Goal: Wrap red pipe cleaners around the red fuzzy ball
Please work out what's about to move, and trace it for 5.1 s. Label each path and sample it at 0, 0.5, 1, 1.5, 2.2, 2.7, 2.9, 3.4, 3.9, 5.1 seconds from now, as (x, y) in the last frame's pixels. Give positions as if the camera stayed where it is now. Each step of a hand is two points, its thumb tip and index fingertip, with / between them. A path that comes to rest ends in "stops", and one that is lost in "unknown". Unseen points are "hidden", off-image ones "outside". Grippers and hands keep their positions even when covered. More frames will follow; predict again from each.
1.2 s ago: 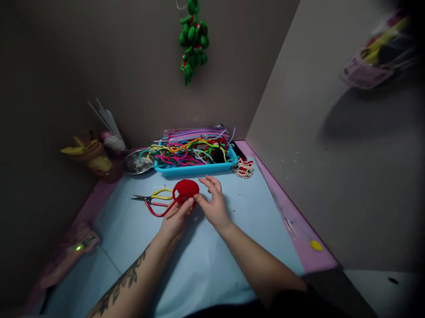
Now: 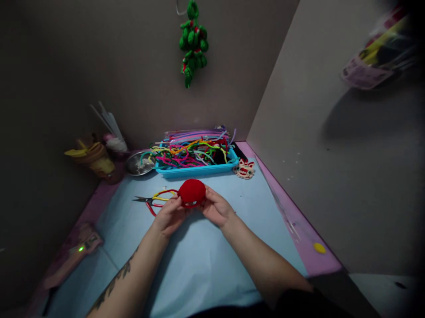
red fuzzy ball with pipe cleaner tail: (192, 193) (192, 189) (190, 191) (189, 190) (196, 200) (197, 201) (197, 199) (196, 200) (197, 196) (201, 195)
left hand: (183, 197)/(189, 192) (190, 197)/(189, 192) (184, 193)/(182, 191) (187, 194)/(186, 188) (188, 196)/(191, 191) (190, 198)/(191, 195) (189, 197)/(191, 192) (187, 197)/(192, 192) (188, 196)/(192, 191) (195, 203)/(189, 208)
right hand: (202, 190)/(198, 183) (197, 194)/(199, 183) (193, 198)/(196, 186) (199, 192)/(198, 187) (202, 194)/(199, 185) (202, 193)/(200, 185) (203, 191)/(201, 185) (202, 192)/(200, 184) (205, 189)/(202, 184) (208, 186)/(204, 184)

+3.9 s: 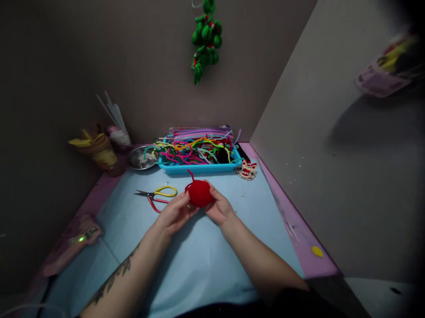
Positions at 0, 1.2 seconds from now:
left hand: (191, 192)/(195, 188) (198, 200)/(192, 204)

